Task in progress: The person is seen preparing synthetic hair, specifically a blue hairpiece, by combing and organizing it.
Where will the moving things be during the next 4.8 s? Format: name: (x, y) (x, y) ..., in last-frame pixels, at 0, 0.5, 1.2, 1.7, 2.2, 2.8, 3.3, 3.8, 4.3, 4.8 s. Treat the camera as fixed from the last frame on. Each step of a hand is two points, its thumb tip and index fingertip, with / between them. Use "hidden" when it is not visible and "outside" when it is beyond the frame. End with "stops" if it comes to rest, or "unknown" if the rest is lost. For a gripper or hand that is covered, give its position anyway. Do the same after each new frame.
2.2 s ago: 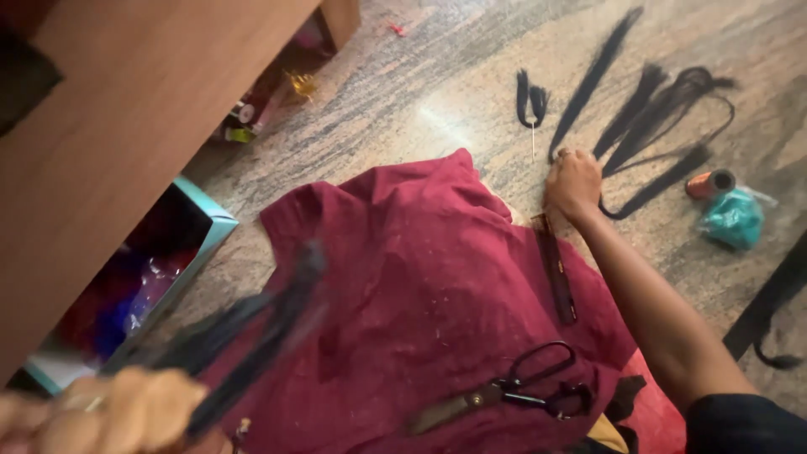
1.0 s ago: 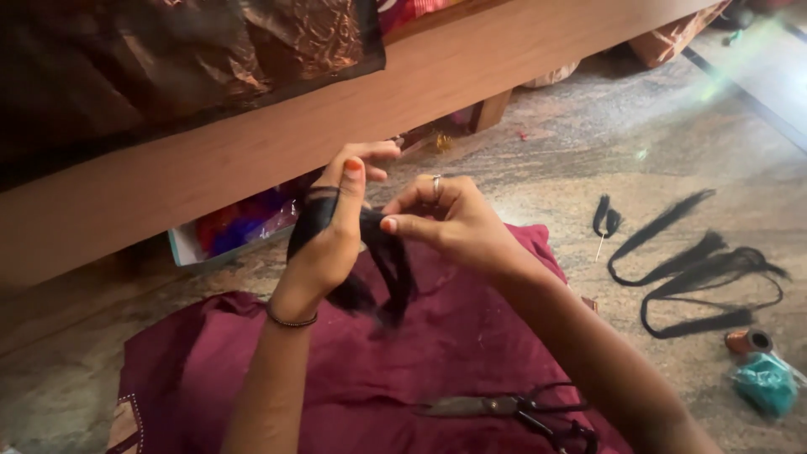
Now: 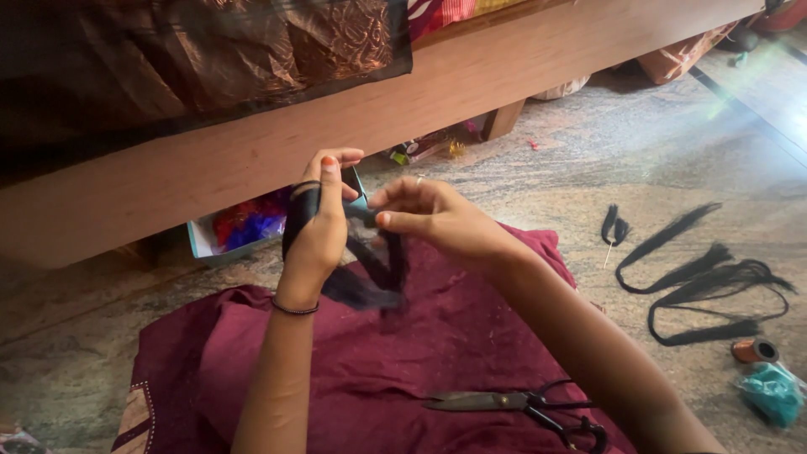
thick black synthetic hair bundle: (347, 227) (345, 242) (348, 240) (352, 244) (344, 255) (324, 272) (356, 267) (361, 278) (350, 243) (328, 247)
left hand: (327, 157)/(359, 156) (317, 165)/(347, 166) (322, 167)/(351, 172) (332, 173)/(359, 181) (309, 174)/(343, 177) (261, 185)/(278, 187) (331, 195)/(340, 191) (311, 188)/(328, 199) (358, 182)/(372, 183) (345, 187)/(361, 194)
right hand: (384, 215)/(377, 215) (372, 235)/(370, 230) (379, 224)/(378, 235) (362, 238)/(361, 237) (385, 243)/(381, 245) (446, 385)/(404, 350) (440, 413)/(429, 393) (455, 393)/(450, 378) (508, 211)/(510, 203) (398, 268)/(389, 274)

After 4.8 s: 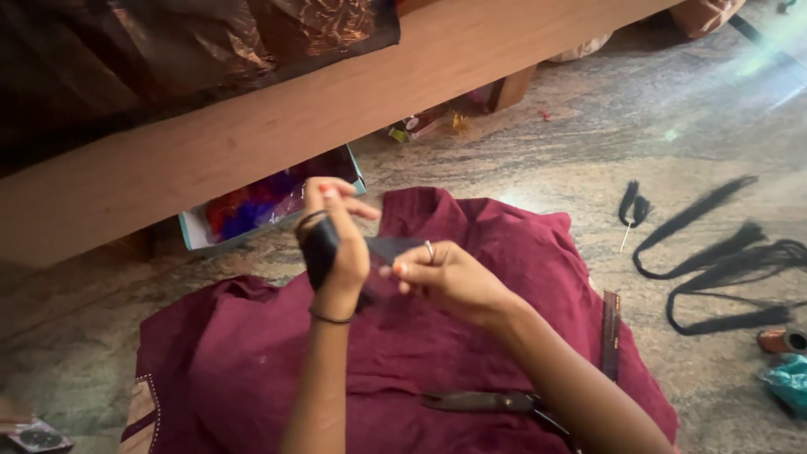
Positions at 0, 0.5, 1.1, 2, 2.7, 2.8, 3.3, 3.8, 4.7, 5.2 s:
thick black synthetic hair bundle: (323, 250) (273, 267) (385, 247) (362, 224) (360, 218) (359, 221) (362, 229) (359, 240) (321, 237) (337, 268)
left hand: (336, 184)/(357, 190) (246, 213)/(277, 215) (401, 194)/(407, 194) (322, 154)/(360, 154) (327, 159)/(366, 162) (325, 160)/(366, 162) (332, 165)/(368, 170) (330, 172)/(362, 176) (331, 177)/(355, 189) (272, 171)/(317, 177)
right hand: (402, 267)/(392, 274) (507, 264)/(501, 270) (425, 253)/(414, 199) (376, 222)/(382, 222) (378, 227)/(384, 223) (381, 227)/(386, 224) (388, 235)/(391, 229) (380, 243)/(374, 231) (389, 240)/(389, 252) (476, 392)/(433, 381)

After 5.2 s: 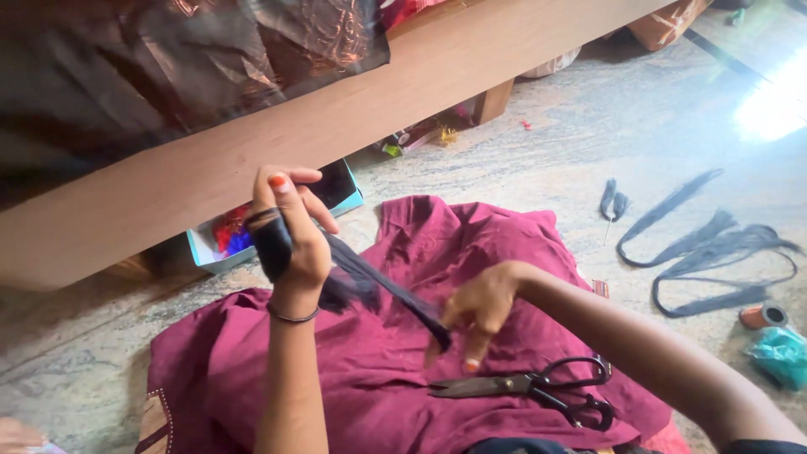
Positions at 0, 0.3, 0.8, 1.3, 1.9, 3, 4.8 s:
thick black synthetic hair bundle: (334, 265) (319, 256) (312, 253) (324, 244) (325, 244) (390, 282) hidden
thin black hair strand: hidden hidden hidden hidden hidden (439, 234) (561, 156)
left hand: (274, 176)/(312, 182) (261, 173)/(293, 179) (326, 195)/(346, 200) (343, 182)/(359, 185) (326, 197)/(353, 201) (402, 272)/(431, 300) unknown
right hand: (471, 374)/(430, 371) (503, 345)/(486, 339) (368, 266)/(357, 274) (362, 242)/(347, 245) (382, 243)/(378, 261) (454, 218)/(454, 217) (545, 177)/(544, 181)

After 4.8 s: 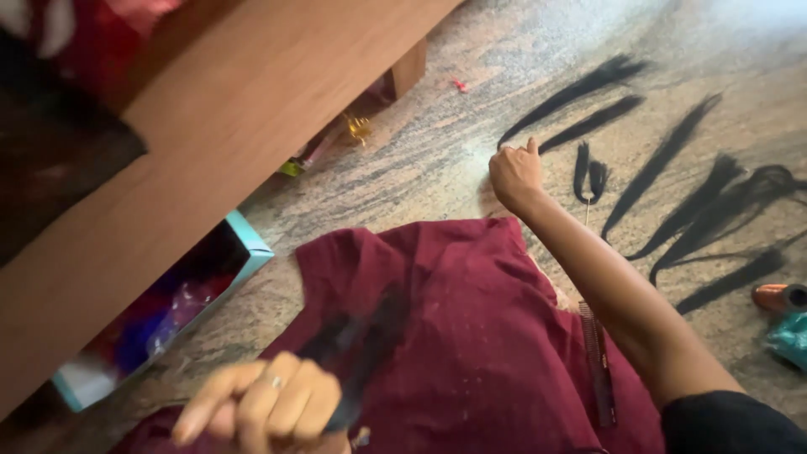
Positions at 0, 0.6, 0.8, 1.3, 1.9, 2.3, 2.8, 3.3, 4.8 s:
thick black synthetic hair bundle: hidden (148, 450) outside outside outside (171, 452) outside outside outside
thin black hair strand: (517, 141) (499, 160) stops
right hand: (502, 168)/(502, 172) (257, 417)/(240, 384) (222, 441)/(223, 425) outside/(214, 431) outside/(223, 445) (236, 448)/(237, 429) outside/(249, 434) outside/(225, 451) outside

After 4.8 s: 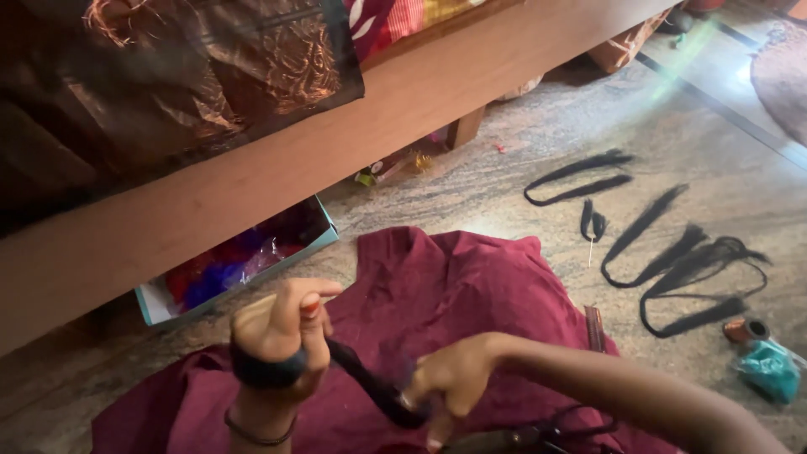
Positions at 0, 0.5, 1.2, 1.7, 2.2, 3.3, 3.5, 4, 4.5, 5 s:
thick black synthetic hair bundle: (303, 363) (328, 340) (302, 300) (308, 290) (295, 286) (323, 288) (321, 293) (327, 292) (329, 310) (273, 334)
left hand: (305, 285)/(324, 285) (319, 271)/(335, 272) (349, 230)/(360, 211) (348, 228)/(364, 227) (319, 222)/(344, 228) (296, 233)/(330, 240) (297, 233)/(332, 238) (298, 236)/(330, 249) (296, 243)/(326, 263) (292, 258)/(308, 270)
right hand: (436, 444)/(418, 412) (461, 441)/(455, 418) (412, 278)/(400, 261) (380, 292)/(370, 272) (378, 288)/(374, 284) (372, 303)/(360, 292) (362, 317)/(356, 306) (377, 290)/(374, 297) (408, 333)/(398, 345) (494, 336)/(494, 332)

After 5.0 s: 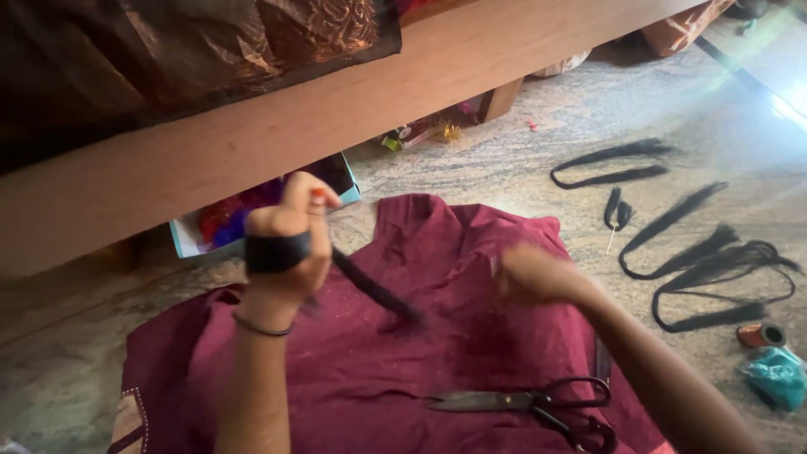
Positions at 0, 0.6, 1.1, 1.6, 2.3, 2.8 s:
thick black synthetic hair bundle: (290, 252) (296, 268) (267, 265) (362, 290) (367, 288) (402, 306)
left hand: (314, 183)/(327, 199) (299, 206)/(315, 213) (262, 207)/(284, 217) (362, 244)/(370, 246) (372, 248)/(385, 256) (402, 306)/(454, 331)
right hand: (498, 299)/(498, 295) (398, 274)/(395, 285) (491, 267)/(485, 273) (576, 271)/(574, 271) (418, 305)/(415, 303) (472, 260)/(468, 266)

